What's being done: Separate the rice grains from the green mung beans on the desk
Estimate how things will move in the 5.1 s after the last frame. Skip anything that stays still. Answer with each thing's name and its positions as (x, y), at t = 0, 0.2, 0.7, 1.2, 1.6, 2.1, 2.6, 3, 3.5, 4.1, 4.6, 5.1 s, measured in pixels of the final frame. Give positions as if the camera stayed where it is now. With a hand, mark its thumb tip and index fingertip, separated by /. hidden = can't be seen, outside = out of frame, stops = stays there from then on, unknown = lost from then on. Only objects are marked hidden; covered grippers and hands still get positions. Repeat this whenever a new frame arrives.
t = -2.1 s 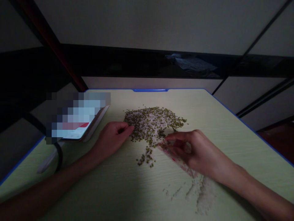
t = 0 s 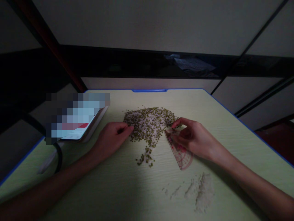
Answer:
clear pink plastic protractor: (180, 150) (180, 149) (180, 149) (179, 147) (183, 146) (185, 147) (182, 132) (175, 144) (170, 146) (166, 148) (169, 152) (168, 159)
right hand: (173, 139)/(172, 132) (175, 138)/(173, 131) (175, 139)/(170, 130) (175, 136)/(172, 128) (179, 136)/(175, 128) (181, 135)/(178, 127) (182, 129)/(181, 121) (172, 143)/(163, 139) (168, 144)/(158, 142) (169, 149)/(153, 149) (170, 153)/(157, 157) (171, 159)/(157, 168)

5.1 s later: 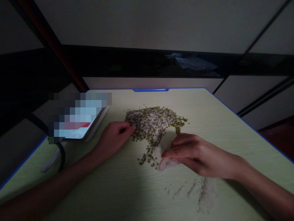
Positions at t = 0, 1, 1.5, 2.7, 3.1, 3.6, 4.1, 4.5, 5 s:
clear pink plastic protractor: (171, 158) (168, 152) (168, 157) (167, 164) (168, 156) (164, 159) (167, 163) (164, 166) (165, 161)
right hand: (173, 158)/(159, 168) (171, 153)/(157, 152) (170, 158)/(156, 161) (172, 165)/(157, 174) (172, 158)/(157, 162) (169, 160)/(152, 163) (175, 162)/(159, 173) (172, 165)/(155, 173) (170, 162)/(156, 167)

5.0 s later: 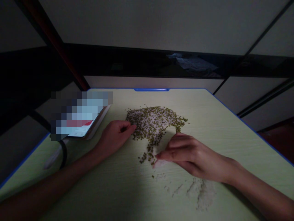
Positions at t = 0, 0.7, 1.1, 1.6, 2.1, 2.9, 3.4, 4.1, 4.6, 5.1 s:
clear pink plastic protractor: (165, 159) (162, 168) (168, 155) (168, 153) (166, 162) (171, 187) (163, 163) (176, 153) (173, 155) (176, 149)
right hand: (170, 160)/(157, 165) (170, 168)/(153, 175) (171, 158)/(157, 163) (171, 154)/(157, 157) (172, 163)/(155, 170) (172, 182)/(162, 199) (170, 161)/(155, 161) (178, 149)/(164, 149) (179, 152)/(163, 152) (177, 145)/(163, 145)

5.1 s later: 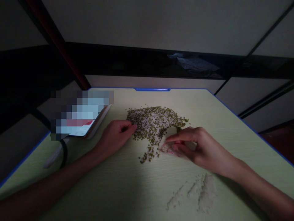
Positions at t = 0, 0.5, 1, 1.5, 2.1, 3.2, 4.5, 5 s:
clear pink plastic protractor: (177, 149) (174, 156) (175, 152) (176, 150) (174, 150) (173, 150) (170, 154) (169, 154)
right hand: (177, 146)/(164, 146) (174, 154)/(163, 160) (177, 150)/(163, 150) (178, 147)/(165, 146) (176, 149)/(166, 154) (174, 147)/(162, 146) (172, 150)/(155, 151) (172, 150)/(155, 152)

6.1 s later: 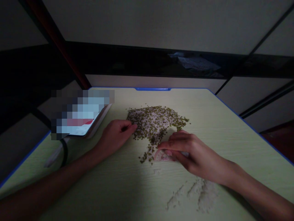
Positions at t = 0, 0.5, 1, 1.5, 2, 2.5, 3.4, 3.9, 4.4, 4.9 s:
clear pink plastic protractor: (169, 155) (166, 160) (169, 157) (171, 157) (171, 154) (167, 155) (157, 159) (165, 184) (167, 175) (176, 151)
right hand: (170, 151)/(153, 151) (170, 157)/(156, 161) (172, 154)/(163, 160) (173, 153)/(162, 158) (175, 151)/(162, 155) (167, 152)/(153, 154) (157, 158)/(144, 164) (168, 177)/(154, 194) (169, 174)/(157, 187) (174, 147)/(172, 147)

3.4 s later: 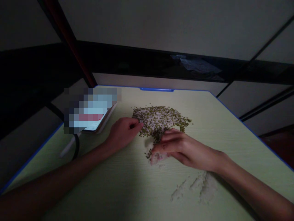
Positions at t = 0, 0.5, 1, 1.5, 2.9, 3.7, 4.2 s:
clear pink plastic protractor: (163, 154) (171, 176) (173, 168) (180, 148) (185, 147) (188, 145) (188, 145)
right hand: (163, 153)/(151, 159) (173, 171)/(161, 185) (175, 167)/(164, 179) (178, 145)/(176, 144) (182, 138)/(182, 138) (183, 135)/(183, 135) (184, 135)/(182, 133)

